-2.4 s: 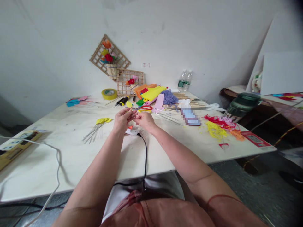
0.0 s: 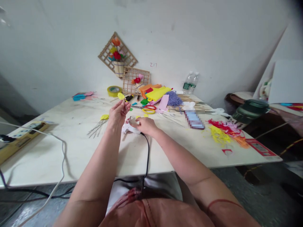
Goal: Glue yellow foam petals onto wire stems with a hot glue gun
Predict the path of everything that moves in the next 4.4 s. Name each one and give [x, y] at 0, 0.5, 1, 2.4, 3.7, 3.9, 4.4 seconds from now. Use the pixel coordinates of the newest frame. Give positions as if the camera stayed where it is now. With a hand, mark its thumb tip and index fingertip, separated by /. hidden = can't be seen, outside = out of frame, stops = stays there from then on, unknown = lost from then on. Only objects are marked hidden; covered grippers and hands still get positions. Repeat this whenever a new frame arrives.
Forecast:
white hot glue gun: [130, 129] [141, 124] [156, 101] stops
wire stem with yellow petal: [121, 96] [118, 96] [137, 105] [143, 110] [144, 110] [144, 111] [139, 107]
left hand: [125, 102]/[125, 100] [123, 102]/[122, 100] [138, 111]/[138, 110] [142, 117]/[143, 115] [144, 116]/[144, 116] [144, 116]/[144, 116] [139, 113]/[139, 112]
right hand: [132, 125]/[135, 123] [139, 124]/[140, 120] [147, 105]/[150, 103] [144, 111]/[147, 105] [146, 109]/[149, 104] [146, 109]/[149, 104] [146, 105]/[148, 104]

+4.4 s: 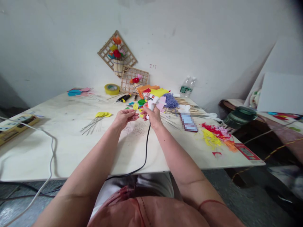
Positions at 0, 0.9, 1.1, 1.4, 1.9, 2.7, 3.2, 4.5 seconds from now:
white hot glue gun: [152, 103] [143, 105] stops
wire stem with yellow petal: [135, 107] [128, 105] [128, 105] [128, 105] [128, 105] [127, 104] [128, 105] [126, 104]
left hand: [136, 112]/[135, 112] [130, 110]/[129, 109] [130, 110]/[130, 109] [129, 110]/[129, 108] stops
right hand: [143, 105]/[145, 105] [137, 109]/[137, 114] [137, 108]/[138, 114] [137, 109]/[139, 114] [136, 108]/[138, 113] [137, 107]/[138, 115] [138, 106]/[139, 115] [135, 108]/[137, 116]

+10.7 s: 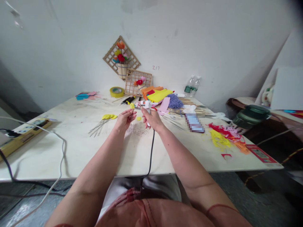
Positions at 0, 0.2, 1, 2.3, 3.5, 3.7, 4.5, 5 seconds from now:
white hot glue gun: [145, 106] [146, 106] [145, 107] [146, 106] [132, 132] stops
wire stem with yellow petal: [132, 107] [132, 107] [131, 106] [132, 107] [128, 96] [129, 98] [133, 103] [134, 104]
yellow foam petal: [139, 119] [139, 119] [139, 119] [139, 119] [139, 119] [137, 119] [140, 111] [138, 113]
left hand: [133, 112]/[133, 110] [132, 112]/[132, 110] [132, 112]/[132, 110] [133, 111]/[133, 110] [131, 102]/[130, 101] [131, 104]/[131, 102] [135, 108]/[134, 107] [137, 109]/[136, 109]
right hand: [141, 107]/[142, 116] [142, 107]/[142, 116] [141, 108]/[142, 117] [142, 107]/[142, 116] [141, 119]/[141, 120] [140, 119]/[139, 120] [142, 116]/[140, 116] [141, 114]/[140, 113]

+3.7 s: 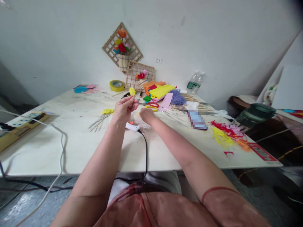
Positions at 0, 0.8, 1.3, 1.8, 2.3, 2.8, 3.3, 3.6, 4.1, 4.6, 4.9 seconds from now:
wire stem with yellow petal: [132, 92] [136, 97] [137, 98] [140, 99] [147, 104] [146, 105] stops
yellow foam petal: [140, 115] [144, 106] [142, 108] [147, 105] [152, 102] stops
left hand: [135, 98]/[134, 97] [138, 103]/[136, 101] [140, 104]/[139, 103] [142, 104]/[140, 103] [146, 109]/[145, 108] [147, 110]/[146, 109] [148, 110]/[147, 109] stops
right hand: [142, 114]/[141, 115] [145, 112]/[143, 111] [144, 110]/[143, 109] [147, 106]/[147, 108] [150, 102]/[151, 104] stops

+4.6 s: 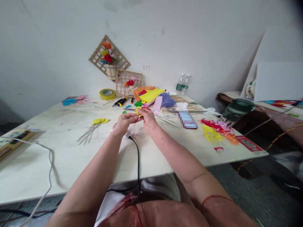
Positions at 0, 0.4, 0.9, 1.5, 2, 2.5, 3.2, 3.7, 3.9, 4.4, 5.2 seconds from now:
wire stem with yellow petal: [138, 112] [137, 112] [136, 111] [138, 110] [135, 113] [134, 114] [126, 113] [126, 112] [126, 111] [126, 113] [130, 108]
yellow foam petal: [138, 111] [137, 110] [136, 109] [138, 109] [135, 112] [134, 113] [126, 112] [126, 112] [126, 111] [126, 112] [130, 107]
left hand: [138, 117]/[138, 116] [138, 116]/[137, 115] [137, 115]/[136, 114] [138, 113]/[136, 114] [133, 111]/[132, 112] [132, 111]/[132, 112] [126, 109]/[125, 111] [127, 109]/[126, 112] [128, 110]/[126, 112] [126, 109]/[124, 113] [136, 115]/[132, 113]
right hand: [137, 109]/[139, 110] [138, 108]/[137, 109] [135, 109]/[137, 111] [138, 110]/[139, 112] [135, 114]/[135, 114] [134, 112]/[135, 114] [130, 117]/[131, 119] [131, 117]/[132, 121] [132, 116]/[134, 121] [131, 117]/[133, 121] [136, 115]/[135, 118]

